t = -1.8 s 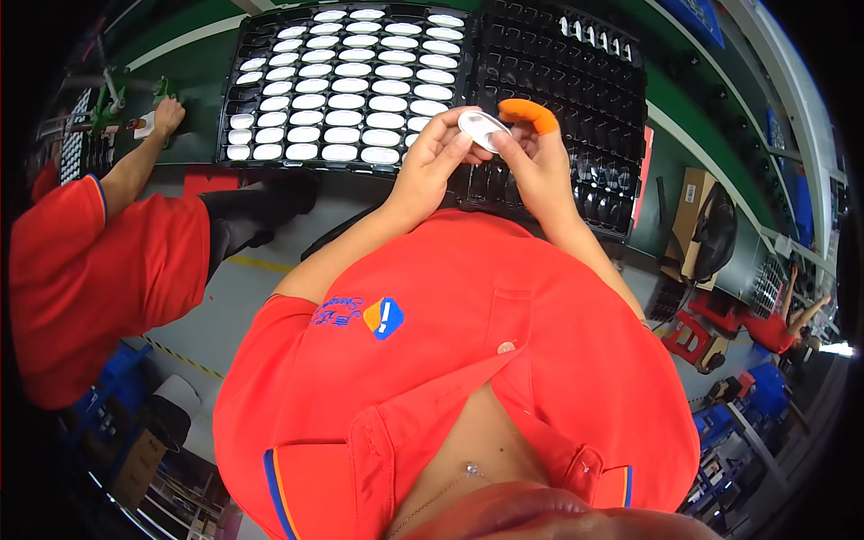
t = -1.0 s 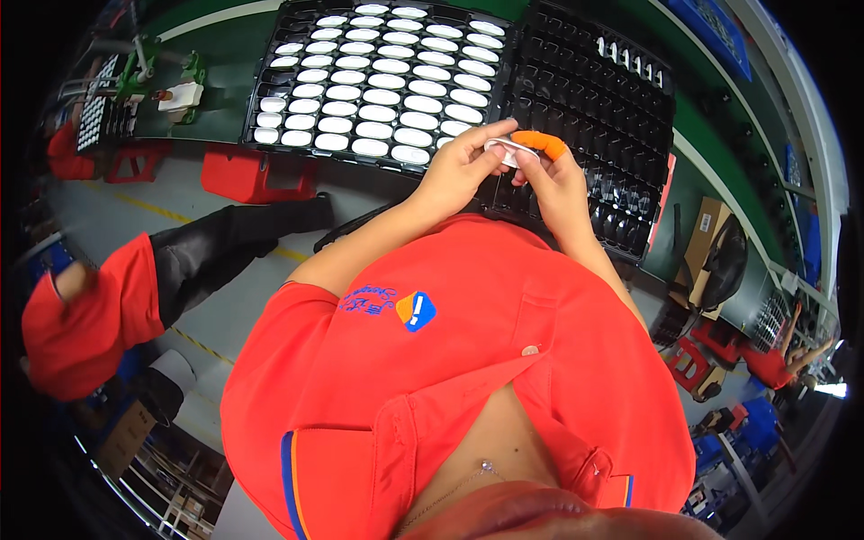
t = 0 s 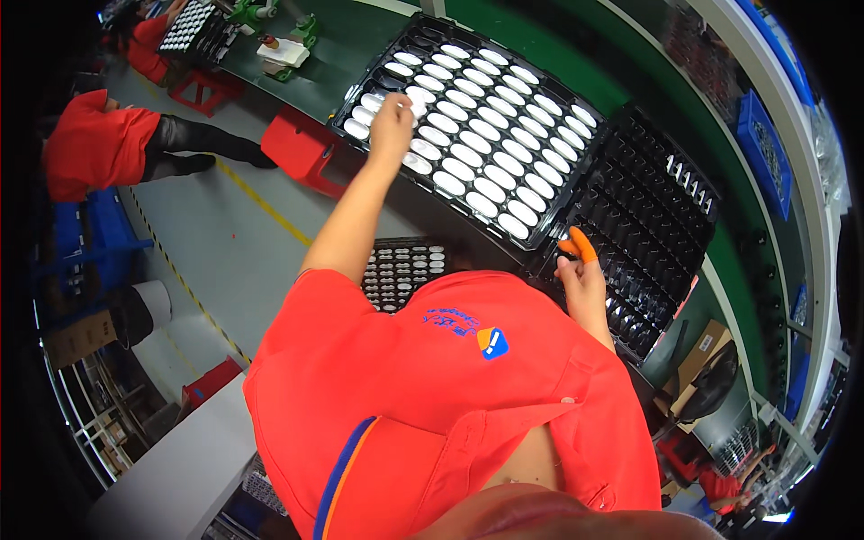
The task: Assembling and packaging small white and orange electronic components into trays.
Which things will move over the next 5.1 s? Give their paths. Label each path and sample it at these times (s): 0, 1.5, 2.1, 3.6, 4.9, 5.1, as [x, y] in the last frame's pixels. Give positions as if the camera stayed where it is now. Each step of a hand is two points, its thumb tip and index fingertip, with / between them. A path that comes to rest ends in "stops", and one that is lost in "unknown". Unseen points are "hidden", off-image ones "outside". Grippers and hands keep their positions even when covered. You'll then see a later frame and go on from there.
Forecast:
white oval shell: [373, 103] [429, 90] [617, 276] [604, 326] [601, 316] [590, 311]
left hand: [406, 108]/[406, 102] [423, 81]/[421, 74] [605, 277]/[620, 285] [609, 316]/[613, 311] [601, 307]/[603, 293] [592, 310]/[592, 282]
right hand: [563, 261]/[573, 233] [556, 266]/[557, 245] [623, 258]/[609, 238] [709, 256]/[706, 247] [719, 230]/[716, 221] [701, 193]/[705, 190]

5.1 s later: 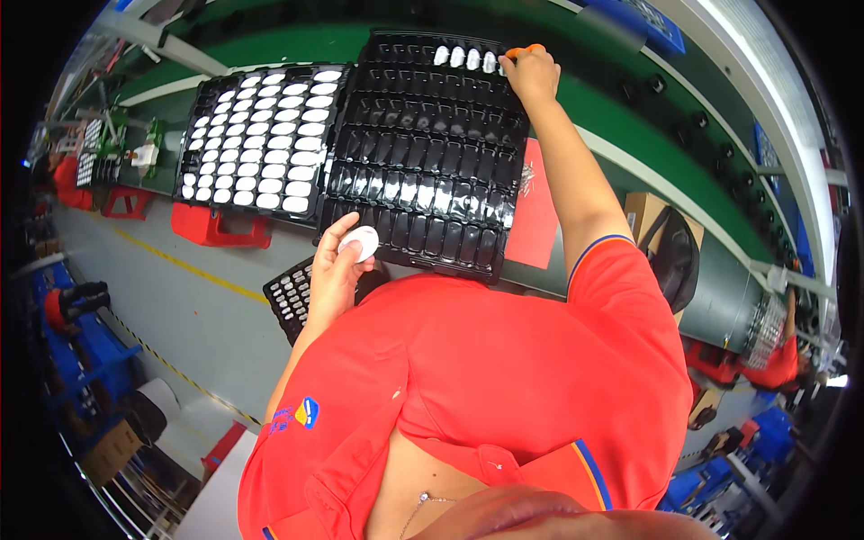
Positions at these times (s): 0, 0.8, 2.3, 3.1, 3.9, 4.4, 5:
white oval shell: [359, 244] [317, 178] [325, 174] [337, 172] [340, 173] [346, 176] [340, 195]
small white insert: [505, 65] [366, 156] hidden hidden hidden hidden hidden
left hand: [356, 242]/[353, 215] [296, 175]/[324, 159] [315, 188]/[326, 161] [324, 186]/[335, 162] [327, 187]/[339, 163] [323, 189]/[339, 165] [324, 200]/[331, 181]
right hand: [503, 59]/[512, 54] [382, 150]/[377, 149] [341, 178]/[349, 163] [357, 170]/[362, 160] [361, 174]/[363, 152] [347, 178]/[360, 164] [348, 192]/[350, 180]

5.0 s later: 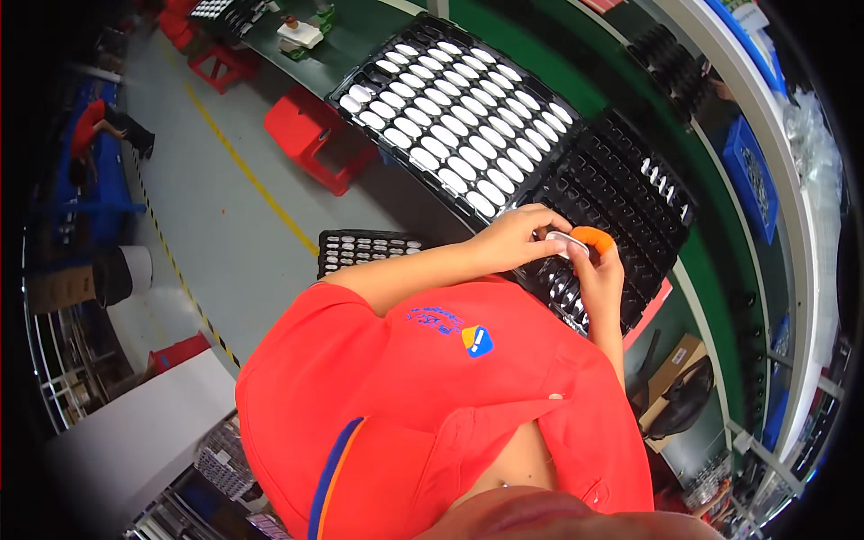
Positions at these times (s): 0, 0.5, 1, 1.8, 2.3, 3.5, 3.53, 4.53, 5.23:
white oval shell: [567, 243] [510, 190] [381, 78] hidden hidden hidden hidden hidden hidden
white oval shell: [359, 93] [359, 93] [364, 88] [372, 79] [636, 222] [626, 271] [617, 271] [514, 282] [486, 242]
left hand: [558, 241]/[564, 226] [501, 189]/[513, 173] [381, 72]/[375, 75] [368, 73]/[368, 70] [626, 210]/[635, 206] [627, 269]/[627, 262] [618, 269]/[619, 262] [518, 282]/[524, 276] [477, 231]/[496, 234]
right hand: [573, 245]/[577, 236] [556, 233]/[577, 203] [547, 261]/[558, 239] [549, 259]/[554, 239] [619, 226]/[603, 200] [674, 310]/[668, 294] [673, 307]/[665, 292] [669, 185]/[667, 182] [676, 183]/[680, 188]

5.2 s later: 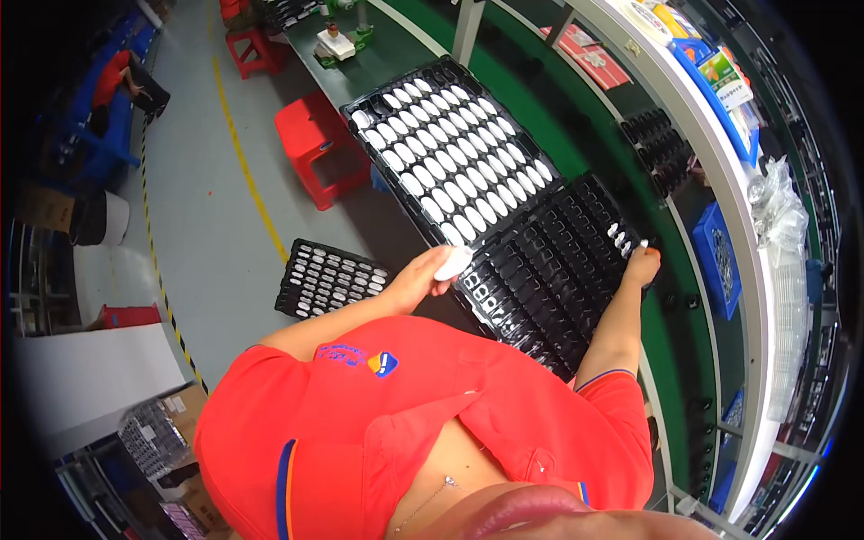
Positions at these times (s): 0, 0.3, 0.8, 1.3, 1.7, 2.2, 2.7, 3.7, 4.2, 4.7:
white oval shell: [454, 263] [485, 219] [530, 249] [535, 257] [541, 271] [527, 272] [492, 272] [382, 106] hidden hidden
white oval shell: [362, 119] [362, 119] [362, 119] [362, 119] [362, 119] [362, 119] [362, 119] [362, 119] [367, 106] [563, 299]
small white insert: [635, 251] [583, 237] [556, 251] hidden hidden hidden hidden hidden hidden hidden
left hand: [447, 251]/[464, 259] [472, 207]/[489, 218] [525, 244]/[534, 241] [527, 257]/[536, 251] [530, 272]/[548, 257] [522, 270]/[532, 262] [485, 268]/[495, 257] [374, 100]/[379, 99] [365, 103]/[365, 100] [550, 286]/[563, 286]
right hand: [641, 249]/[645, 255] [596, 240]/[584, 233] [551, 266]/[560, 261] [537, 270]/[551, 261] [540, 275]/[547, 261] [535, 276]/[535, 270] [506, 270]/[513, 255] [505, 300]/[518, 279] [507, 298]/[513, 281] [565, 280]/[557, 266]

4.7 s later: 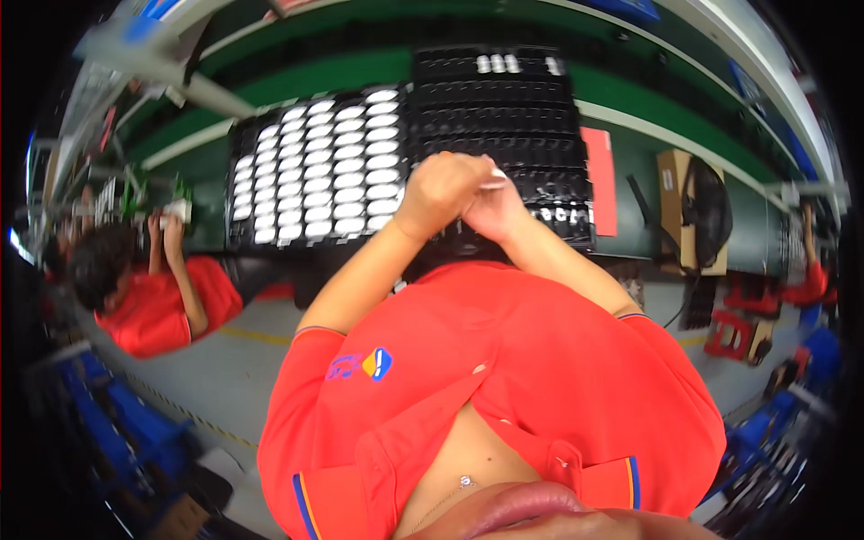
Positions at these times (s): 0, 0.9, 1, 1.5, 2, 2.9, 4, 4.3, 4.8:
white oval shell: [495, 177] [606, 201] [606, 194] [593, 161] [511, 230] [444, 255] [418, 179] stops
small white insert: [553, 65] [553, 65] [553, 65] [553, 65] [553, 65] [547, 61] [433, 163] hidden hidden
left hand: [476, 178]/[483, 168] [589, 198]/[602, 193] [585, 191]/[602, 184] [561, 158]/[566, 147] [493, 231]/[470, 200] [423, 250]/[440, 233] [414, 179]/[422, 164] [414, 184]/[415, 165] [411, 188]/[414, 167]
right hand: [487, 154]/[465, 155] [589, 177]/[579, 171] [587, 178]/[578, 173] [594, 162]/[575, 156] [611, 139]/[590, 135] [549, 60]/[551, 57] [449, 176]/[454, 159] [445, 177]/[451, 160] [441, 180]/[446, 167]

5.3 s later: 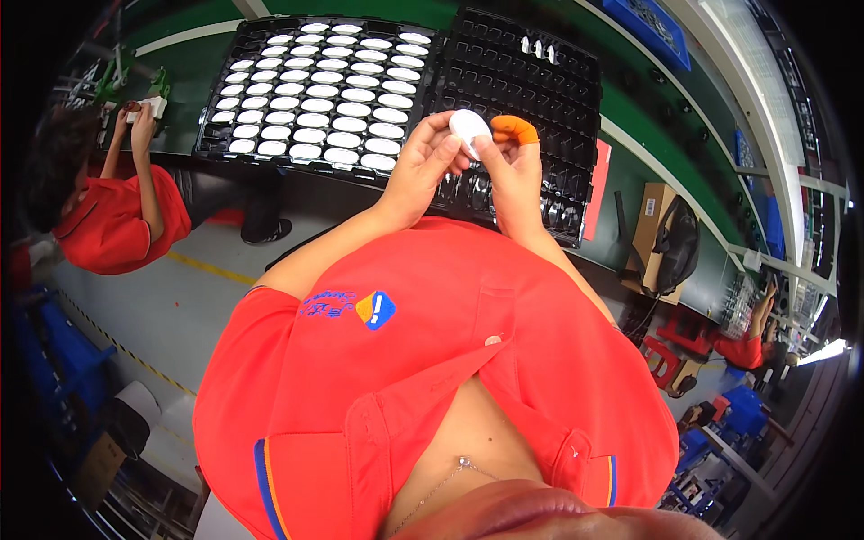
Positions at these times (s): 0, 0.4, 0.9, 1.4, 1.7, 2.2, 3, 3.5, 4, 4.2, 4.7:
black tray of white oval parts: [320, 94] [320, 94] [320, 94] [320, 94] [320, 94] [320, 94] [320, 94] [319, 93] [316, 89] [316, 89] [293, 79]
white oval shell: [470, 130] [469, 135] [471, 141] [445, 173] [310, 119] [225, 128] hidden hidden hidden hidden hidden
left hand: [454, 139]/[461, 121] [463, 139]/[470, 126] [462, 141]/[468, 123] [441, 172]/[440, 160] [296, 128]/[294, 115] [222, 125]/[221, 129] [291, 150]/[274, 172] [287, 149]/[285, 152] [272, 142]/[277, 133] [269, 138]/[270, 128] [251, 150]/[253, 133]
right hand: [481, 140]/[493, 123] [489, 142]/[487, 130] [487, 143]/[488, 131] [457, 167]/[457, 149] [457, 166]/[456, 127] [466, 177]/[466, 143] [463, 189]/[458, 168] [483, 201]/[476, 182] [495, 205]/[490, 188] stops

